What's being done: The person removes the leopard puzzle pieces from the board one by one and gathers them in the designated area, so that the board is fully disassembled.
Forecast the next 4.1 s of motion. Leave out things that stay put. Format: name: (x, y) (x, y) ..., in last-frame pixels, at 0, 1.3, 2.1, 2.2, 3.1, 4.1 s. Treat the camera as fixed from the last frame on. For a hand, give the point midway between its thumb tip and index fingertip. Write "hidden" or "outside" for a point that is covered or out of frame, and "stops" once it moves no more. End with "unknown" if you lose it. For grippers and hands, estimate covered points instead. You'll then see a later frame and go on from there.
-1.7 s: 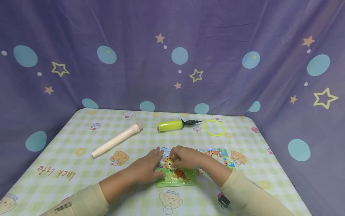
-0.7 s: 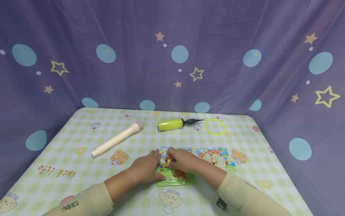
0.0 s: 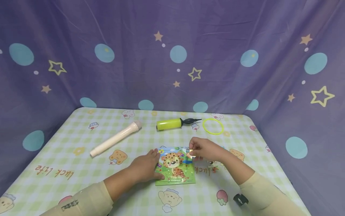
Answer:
puzzle piece with leopard cheek and flowers: (189, 155) (200, 162) stops
green grass corner puzzle piece: (164, 176) (164, 176) (164, 175) (164, 175) (164, 175) (175, 164)
right hand: (186, 152) (198, 161) (163, 174) (163, 175) (165, 175) (175, 162)

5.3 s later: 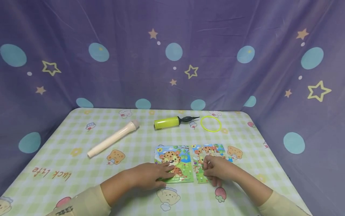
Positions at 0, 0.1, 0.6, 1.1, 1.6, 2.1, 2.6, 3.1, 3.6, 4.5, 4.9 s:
puzzle piece with leopard body: (176, 174) (176, 174) (176, 174) (172, 173) (171, 173) (172, 172) (190, 159) (209, 166) (217, 175) stops
right hand: (200, 172) (199, 171) (179, 167) (170, 176) (171, 177) (171, 173) (188, 157) (208, 162) (213, 170) (214, 166) (206, 165)

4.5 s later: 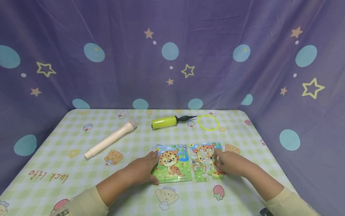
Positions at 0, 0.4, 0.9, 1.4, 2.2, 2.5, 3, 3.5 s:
green puzzle piece with leopard tail: (184, 172) (184, 172) (184, 172) (182, 171) (185, 166) (200, 159) (225, 167) (232, 171)
right hand: (212, 164) (204, 163) (177, 169) (175, 172) (181, 162) (194, 154) (219, 160) (226, 166)

